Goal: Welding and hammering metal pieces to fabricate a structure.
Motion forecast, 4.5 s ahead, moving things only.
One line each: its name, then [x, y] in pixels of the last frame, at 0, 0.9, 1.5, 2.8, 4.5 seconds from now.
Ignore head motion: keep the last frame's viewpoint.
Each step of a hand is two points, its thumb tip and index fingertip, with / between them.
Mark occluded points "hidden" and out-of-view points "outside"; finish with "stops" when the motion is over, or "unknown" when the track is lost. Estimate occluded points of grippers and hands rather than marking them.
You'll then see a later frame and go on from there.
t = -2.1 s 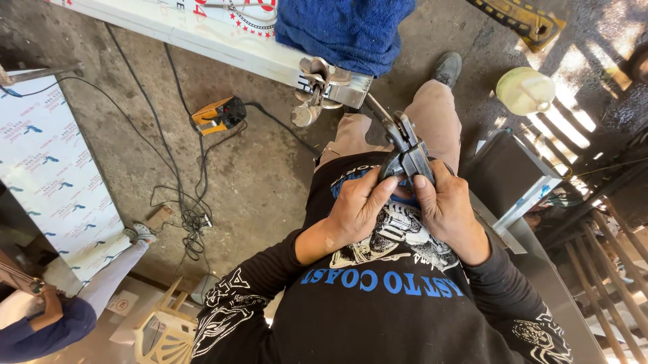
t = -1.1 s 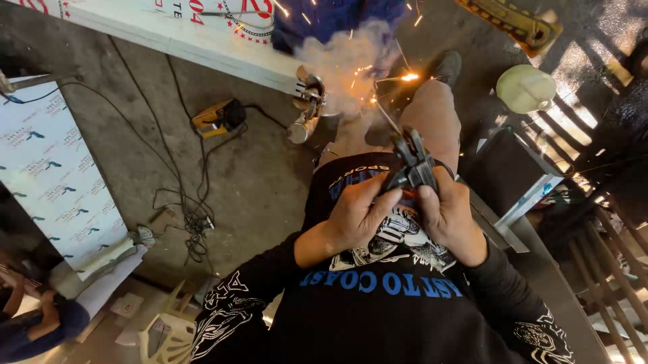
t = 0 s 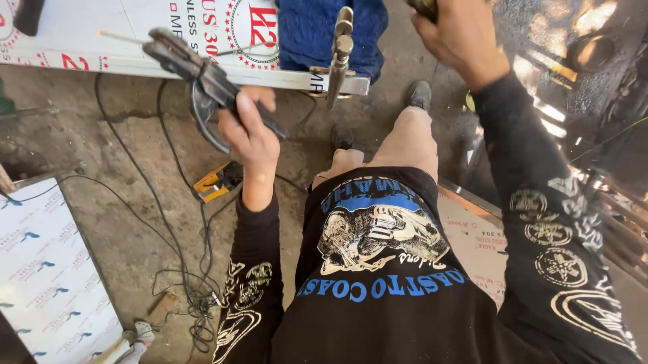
black welding electrode holder with rod: [208, 81] [243, 43] [247, 44] [249, 50] [222, 128]
hammer with worn yellow handle: [442, 44] [414, 115] [411, 125] [406, 114] hidden
left hand: [242, 92]/[258, 97] [268, 59]/[276, 61] [269, 62]/[278, 63] [274, 56]/[277, 54] [246, 129]/[263, 140]

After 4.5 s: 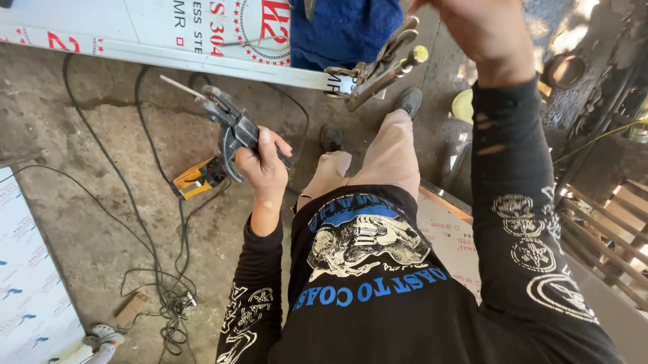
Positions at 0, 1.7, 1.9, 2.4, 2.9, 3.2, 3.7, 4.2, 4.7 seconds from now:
black welding electrode holder with rod: [237, 126] [187, 202] [179, 196] [175, 200] [216, 181] [365, 145] [444, 158] [430, 156] [422, 153]
silver locking C-clamp pliers: [381, 69] [253, 135] [268, 144] [244, 82] [222, 23] stops
left hand: [263, 129]/[276, 142] [204, 197]/[226, 202] [195, 194]/[218, 198] [190, 197]/[218, 202] [235, 182]/[253, 176] [359, 176]/[358, 145] outside outside [400, 178]/[353, 90]
right hand: outside [224, 143]/[240, 135] [236, 195]/[258, 190] unknown

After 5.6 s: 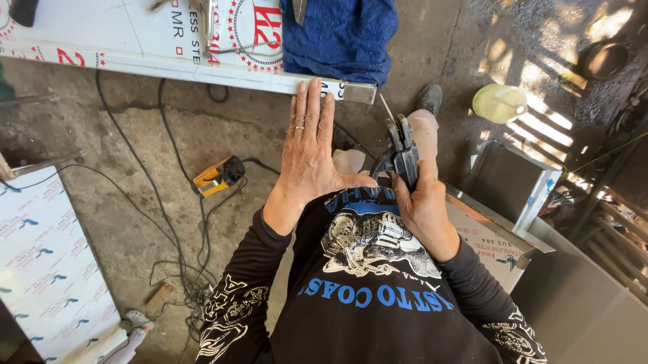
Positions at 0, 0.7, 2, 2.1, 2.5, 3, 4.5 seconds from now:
left hand: [375, 183]/[324, 91] [376, 178]/[326, 88] [377, 175]/[329, 85] [377, 176]/[328, 85] [377, 176]/[328, 86] [376, 174]/[327, 86] [372, 179]/[334, 101]
right hand: [395, 175]/[408, 169] [395, 170]/[409, 165] [396, 171]/[412, 167] [396, 171]/[412, 168] [394, 171]/[409, 164] [395, 171]/[409, 165] [402, 186]/[399, 164]

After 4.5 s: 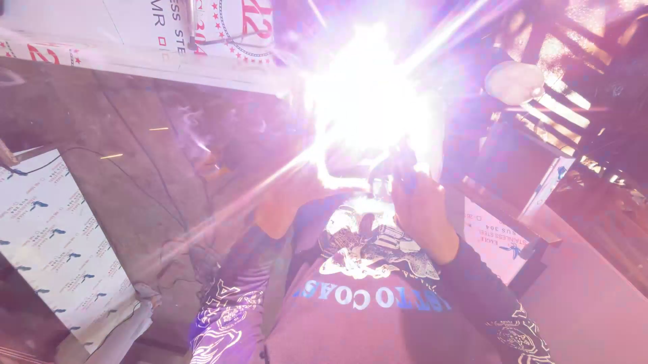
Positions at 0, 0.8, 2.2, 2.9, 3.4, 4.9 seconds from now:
left hand: [368, 188]/[326, 105] [369, 194]/[343, 112] [373, 188]/[319, 93] stops
right hand: [400, 190]/[397, 168] [392, 180]/[409, 170] [393, 179]/[408, 177] stops

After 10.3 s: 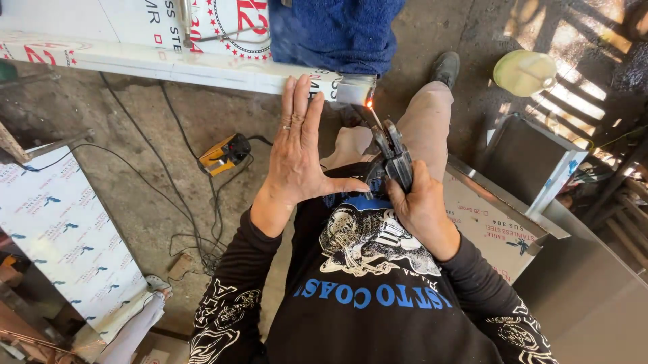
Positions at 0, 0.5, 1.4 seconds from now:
black welding electrode holder with rod: [396, 161] [354, 155] [269, 142]
left hand: [367, 188]/[314, 92] [365, 189]/[313, 96] [295, 185]/[309, 186]
right hand: [389, 180]/[404, 174] [393, 181]/[404, 180] [293, 162]/[297, 131]

